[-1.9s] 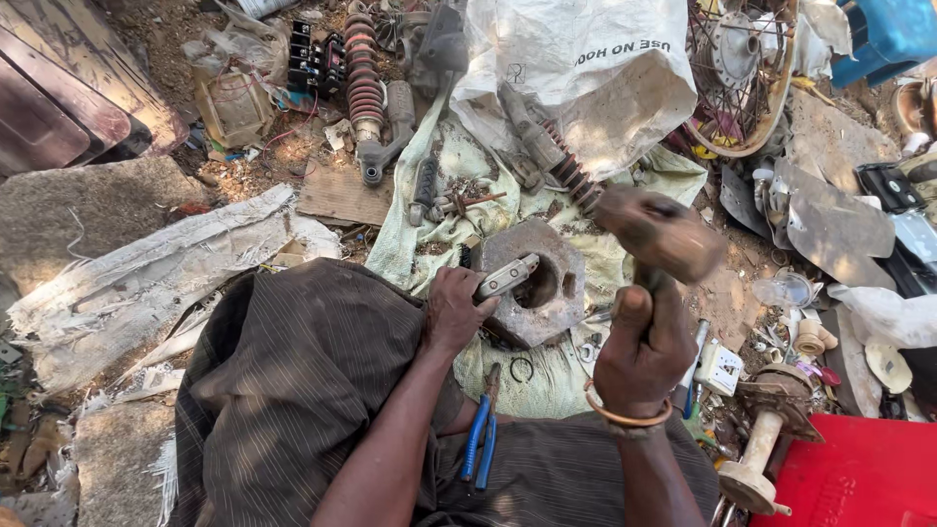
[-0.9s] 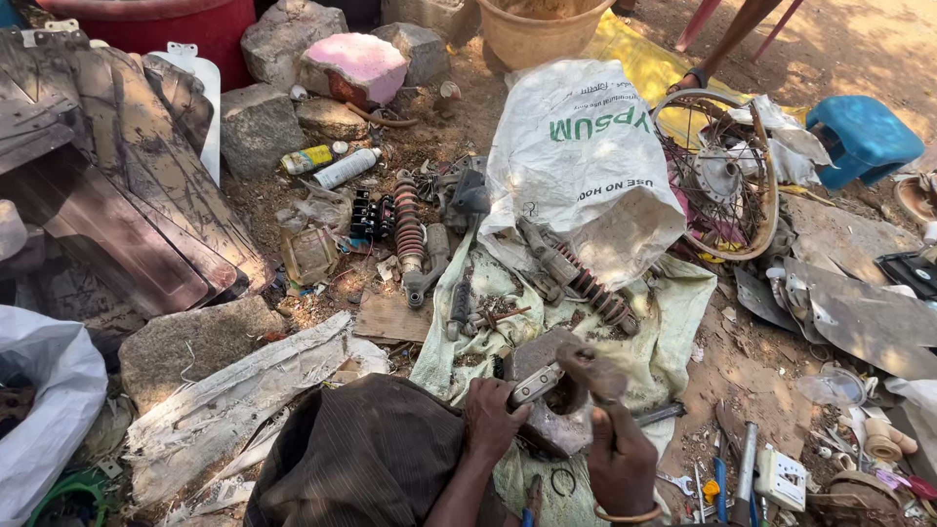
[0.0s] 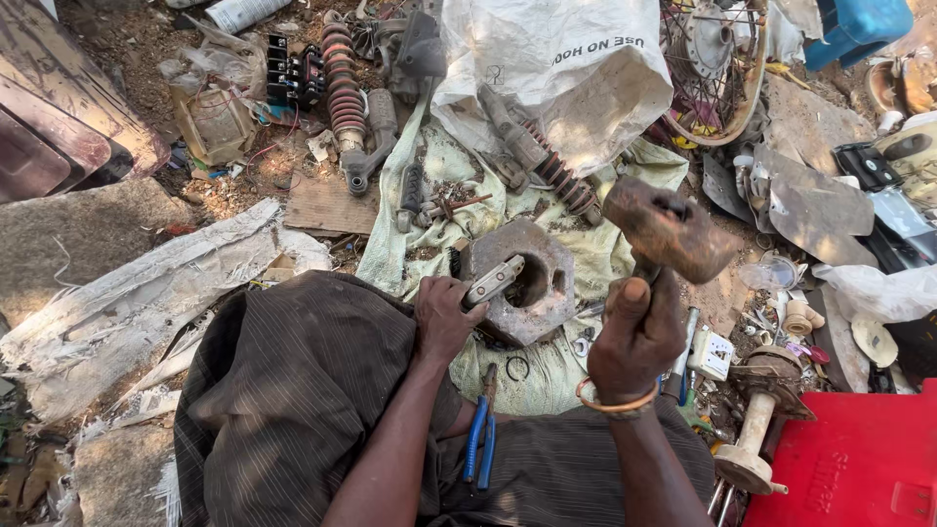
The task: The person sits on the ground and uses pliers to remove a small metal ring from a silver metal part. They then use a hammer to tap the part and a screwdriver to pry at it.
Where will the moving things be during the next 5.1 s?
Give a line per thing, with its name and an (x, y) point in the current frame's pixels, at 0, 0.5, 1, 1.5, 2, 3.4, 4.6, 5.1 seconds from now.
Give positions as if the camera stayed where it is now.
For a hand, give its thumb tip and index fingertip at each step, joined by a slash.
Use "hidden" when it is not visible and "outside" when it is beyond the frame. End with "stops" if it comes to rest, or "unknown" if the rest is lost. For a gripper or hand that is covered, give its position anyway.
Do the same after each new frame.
hammer with green handle: (662, 255) (605, 287) (641, 327) (614, 334) stops
small silver metal part: (493, 280) (492, 279) (489, 283) (470, 272) (457, 264) (482, 273) (465, 266) (474, 270)
left hand: (485, 313)/(470, 293) (485, 308)/(468, 285) (487, 308)/(467, 284) (473, 297)/(452, 276) (458, 291)/(431, 271) (486, 305)/(460, 272) (468, 293)/(450, 263) (472, 297)/(453, 266)
right hand: (625, 299)/(622, 276) (590, 312)/(595, 286) (631, 321)/(641, 316) (694, 381)/(691, 369) (697, 472)/(688, 461) (701, 495)/(694, 499) (717, 443)/(735, 453) (704, 450)/(716, 450)

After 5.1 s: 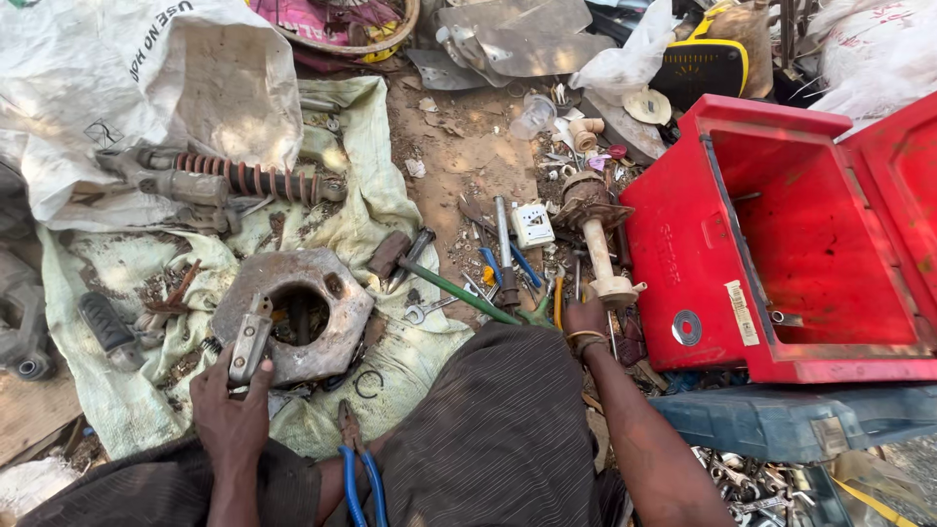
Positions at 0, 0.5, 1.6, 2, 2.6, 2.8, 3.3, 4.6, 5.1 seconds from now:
small silver metal part: (250, 341) (248, 344) (271, 350) (275, 346) (270, 351) (270, 353) (272, 353) (262, 352) (272, 347)
T-wrench with black handle: (577, 281) (623, 289) (386, 310) (341, 291) (333, 272) (339, 264) (349, 260) (571, 249) (530, 254)
left hand: (267, 368)/(228, 355) (272, 363)/(230, 351) (283, 347)/(263, 332) (286, 359)/(262, 333) (284, 361)/(260, 333) (285, 362)/(262, 335) (282, 360)/(262, 338) (263, 362)/(242, 342) (275, 357)/(251, 344)
right hand: (567, 298)/(577, 288) (625, 294)/(611, 282) (451, 262)/(469, 264) (390, 242)/(406, 243) (388, 217)/(402, 210) (378, 197)/(393, 198) (364, 221)/(362, 198) (609, 269)/(597, 265) (603, 341)/(614, 329)

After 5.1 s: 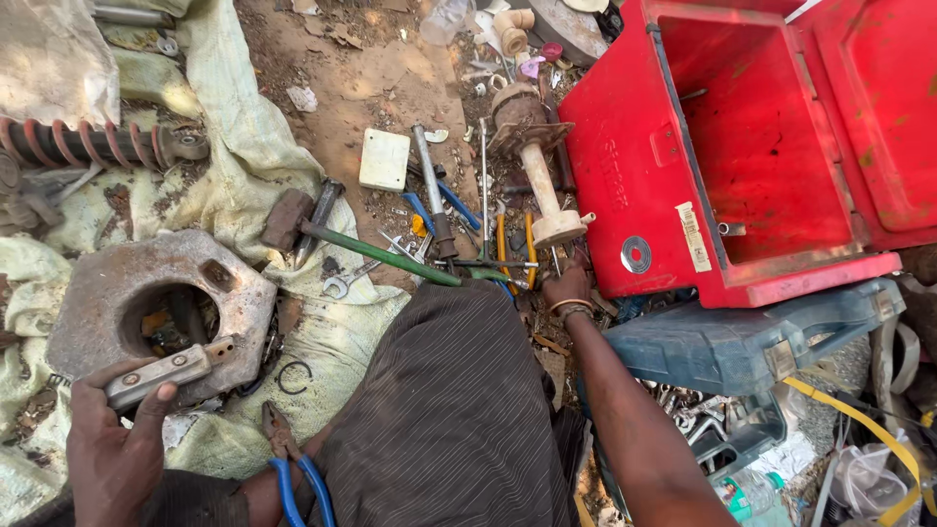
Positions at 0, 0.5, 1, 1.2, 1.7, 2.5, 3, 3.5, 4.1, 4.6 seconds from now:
T-wrench with blue handle: hidden hidden (660, 228) (538, 273) (184, 291) (199, 272) (141, 291) (255, 232) (247, 223) (187, 218)
left hand: (170, 386)/(134, 375) (172, 399)/(139, 383) (179, 385)/(144, 366) (173, 385)/(136, 368) (186, 385)/(142, 368) (182, 389)/(138, 367) (181, 385)/(139, 363) (109, 358)/(132, 376) stops
right hand: (549, 277)/(559, 262) (539, 247)/(541, 253) (680, 250)/(644, 240) (678, 226)/(628, 239) (228, 168)/(236, 200) (242, 143)/(247, 175) (158, 150)/(170, 189) (263, 140)/(300, 157) (256, 136)/(299, 133) (126, 94)/(157, 70)

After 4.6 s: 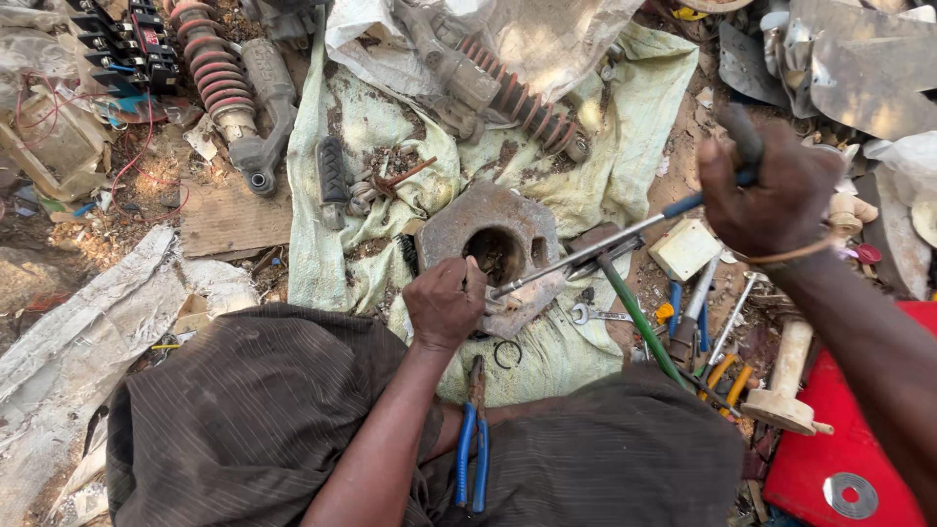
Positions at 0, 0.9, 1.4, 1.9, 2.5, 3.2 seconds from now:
T-wrench with blue handle: (632, 231) (629, 227) (638, 260) (638, 260) (627, 212) (613, 232)
right hand: (704, 147)/(720, 140) (786, 170)/(732, 179) (725, 226)/(748, 186) (721, 220)/(759, 222) (795, 127)/(723, 139) (630, 169)/(714, 111)

